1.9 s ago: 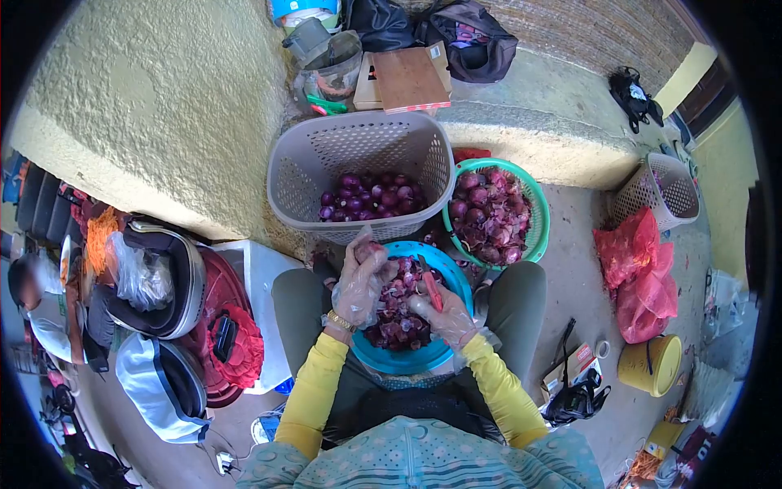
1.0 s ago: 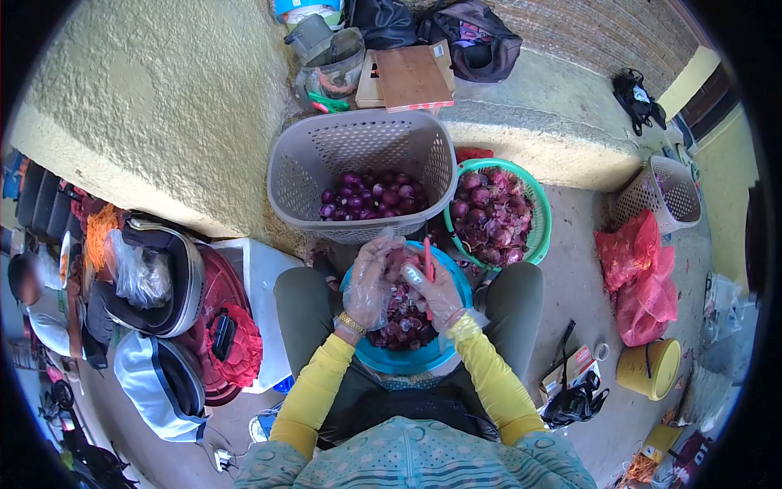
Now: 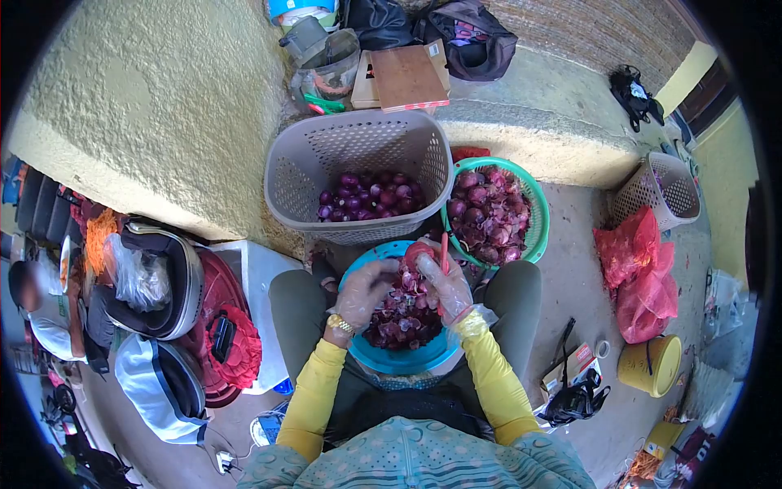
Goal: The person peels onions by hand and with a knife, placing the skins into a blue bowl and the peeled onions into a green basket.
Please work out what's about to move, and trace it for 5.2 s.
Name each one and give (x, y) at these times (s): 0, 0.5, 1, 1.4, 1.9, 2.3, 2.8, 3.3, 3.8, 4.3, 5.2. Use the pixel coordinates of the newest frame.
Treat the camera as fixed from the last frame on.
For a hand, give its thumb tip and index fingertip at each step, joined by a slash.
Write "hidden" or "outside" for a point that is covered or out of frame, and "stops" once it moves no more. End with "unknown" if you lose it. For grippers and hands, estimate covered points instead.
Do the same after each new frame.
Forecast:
red onion: (419, 257) (407, 266) (378, 180) (368, 159) (372, 158) (373, 158) (377, 154) (376, 160) (381, 163) (390, 173) (392, 176)
knife with pink-red handle: (445, 254) (433, 260) (446, 218) (426, 171) (421, 168) (420, 166) (423, 164) (413, 161) (415, 160) (419, 172) (416, 171)
left hand: (389, 287)/(392, 266) (416, 288)/(402, 246) (374, 180)/(380, 157) (357, 148)/(371, 141) (362, 147)/(376, 140) (363, 148)/(375, 140) (361, 145)/(377, 139) (353, 141)/(391, 149) (362, 141)/(394, 156) (375, 144)/(405, 163) (373, 145)/(406, 164)
right hand: (421, 257)/(419, 246) (410, 269)/(408, 252) (447, 193)/(429, 201) (428, 154)/(414, 155) (420, 153)/(409, 155) (421, 151)/(411, 155) (421, 151)/(414, 153) (410, 156)/(401, 154) (400, 164)/(406, 164) (393, 190)/(415, 170) (392, 192)/(410, 168)

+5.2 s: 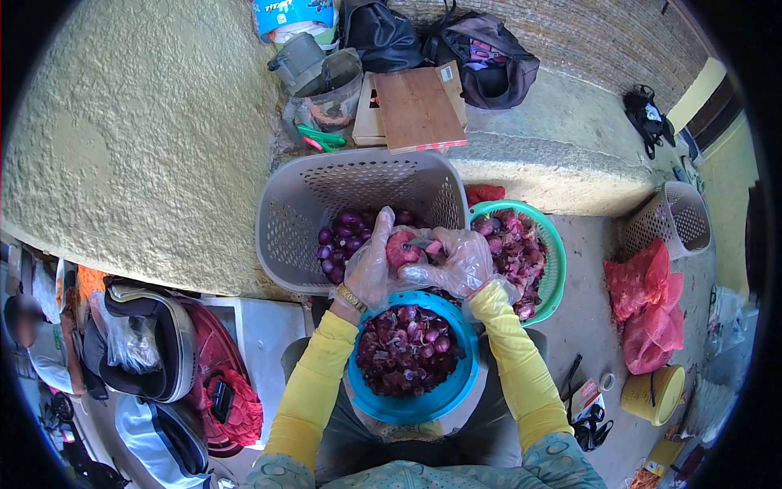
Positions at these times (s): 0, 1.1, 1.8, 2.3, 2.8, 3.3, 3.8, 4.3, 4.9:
knife with pink-red handle: (433, 247) (433, 249) (433, 258) (427, 265) (432, 254) (428, 262) (433, 256) (453, 230) (447, 232)
right hand: (404, 276)/(424, 240) (406, 273)/(419, 234) (409, 275)/(425, 256) (402, 281)/(422, 261) (406, 276)/(429, 249) (404, 273)/(423, 262) (407, 270)/(433, 261) (431, 226)/(434, 242) (426, 229)/(437, 248)

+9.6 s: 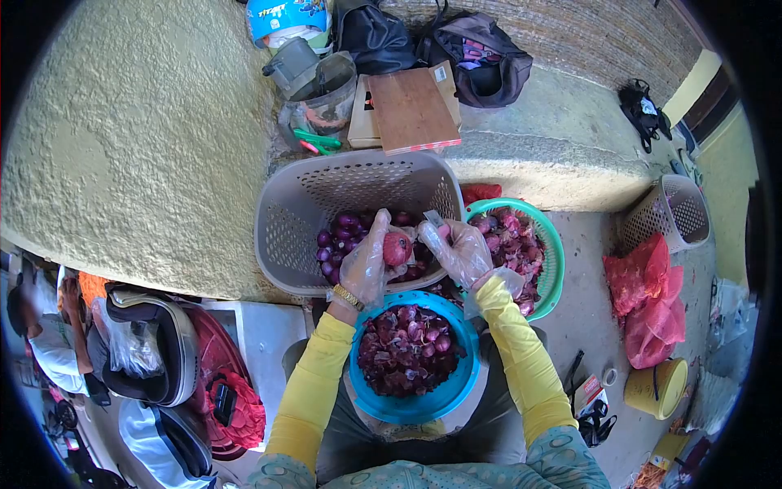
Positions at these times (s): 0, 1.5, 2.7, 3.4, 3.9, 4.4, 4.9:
red onion: (397, 248) (394, 248) (382, 297) (389, 287) (394, 295) (390, 301) (382, 293)
knife with pink-red handle: (442, 230) (426, 252) (440, 300) (421, 292) (421, 303) (418, 304) (420, 296)
left hand: (379, 212)/(406, 236) (375, 211)/(407, 236) (357, 278)/(386, 262) (364, 267)/(393, 263) (372, 271)/(396, 265) (367, 271)/(400, 284) (346, 263)/(386, 273)
right hand: (423, 229)/(439, 246) (403, 260)/(425, 259) (408, 319)/(429, 309) (395, 305)/(413, 296) (398, 313)/(422, 304) (395, 316)/(422, 310) (392, 320)/(423, 302)

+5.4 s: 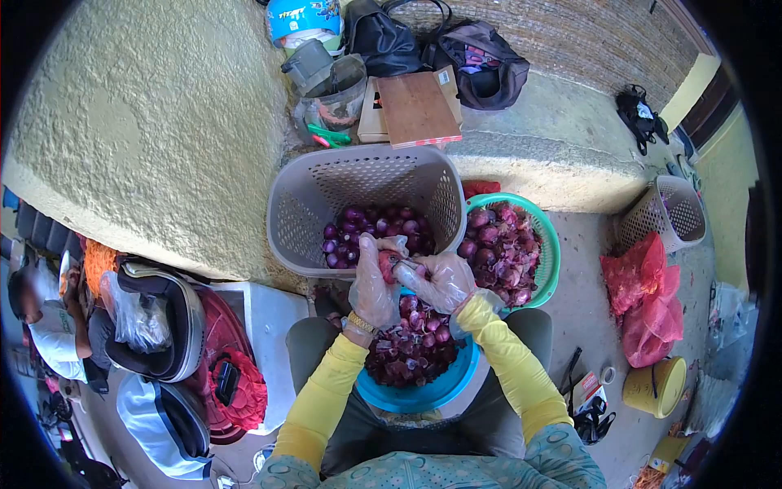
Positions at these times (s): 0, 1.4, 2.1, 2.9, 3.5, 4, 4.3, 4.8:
knife with pink-red handle: (420, 270) (429, 267) (418, 272) (424, 271) (424, 263) (428, 262) (425, 266) (418, 289)
left hand: (358, 239)/(396, 247) (369, 234)/(401, 247) (364, 235)/(396, 239) (383, 241)/(402, 235) (376, 237)/(399, 237) (377, 235)/(399, 236) (383, 240)/(403, 237) (370, 234)/(390, 232)
right hand: (397, 274)/(412, 273) (403, 294)/(432, 271) (399, 278)/(409, 265) (401, 282)/(421, 272) (399, 276)/(426, 265) (408, 265)/(420, 269) (407, 268)/(418, 273) (400, 301)/(423, 296)

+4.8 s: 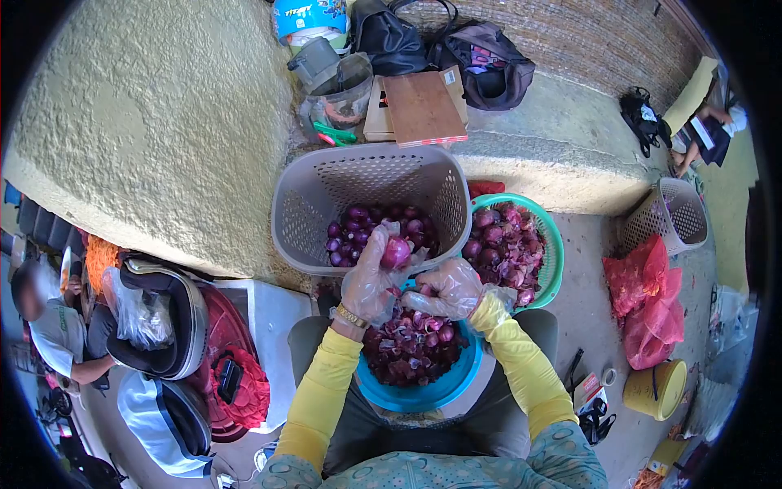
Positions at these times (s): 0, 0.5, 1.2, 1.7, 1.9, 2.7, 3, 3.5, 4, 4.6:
red onion: (395, 252) (388, 254) (408, 257) (409, 256) (410, 258) (412, 271) (400, 259) (388, 248) (388, 247) (384, 240)
knife with pink-red handle: (424, 289) (426, 307) (431, 264) (432, 266) (431, 273) (432, 292) (426, 306) (430, 306) (447, 262) (448, 251)
left hand: (377, 232)/(397, 231) (378, 236)/(386, 227) (395, 243)/(406, 239) (393, 244)/(407, 237) (395, 246)/(408, 239) (410, 259)/(421, 246) (392, 244)/(401, 231) (371, 232)/(391, 228) (367, 229)/(391, 229) (360, 224)/(383, 218)
right hand: (407, 300)/(429, 295) (412, 331)/(434, 308) (407, 279)/(432, 268) (409, 274)/(428, 268) (410, 282)/(431, 276) (413, 307)/(434, 297) (410, 324)/(426, 306) (411, 324)/(434, 305) (431, 253)/(431, 255) (451, 235)/(432, 227)

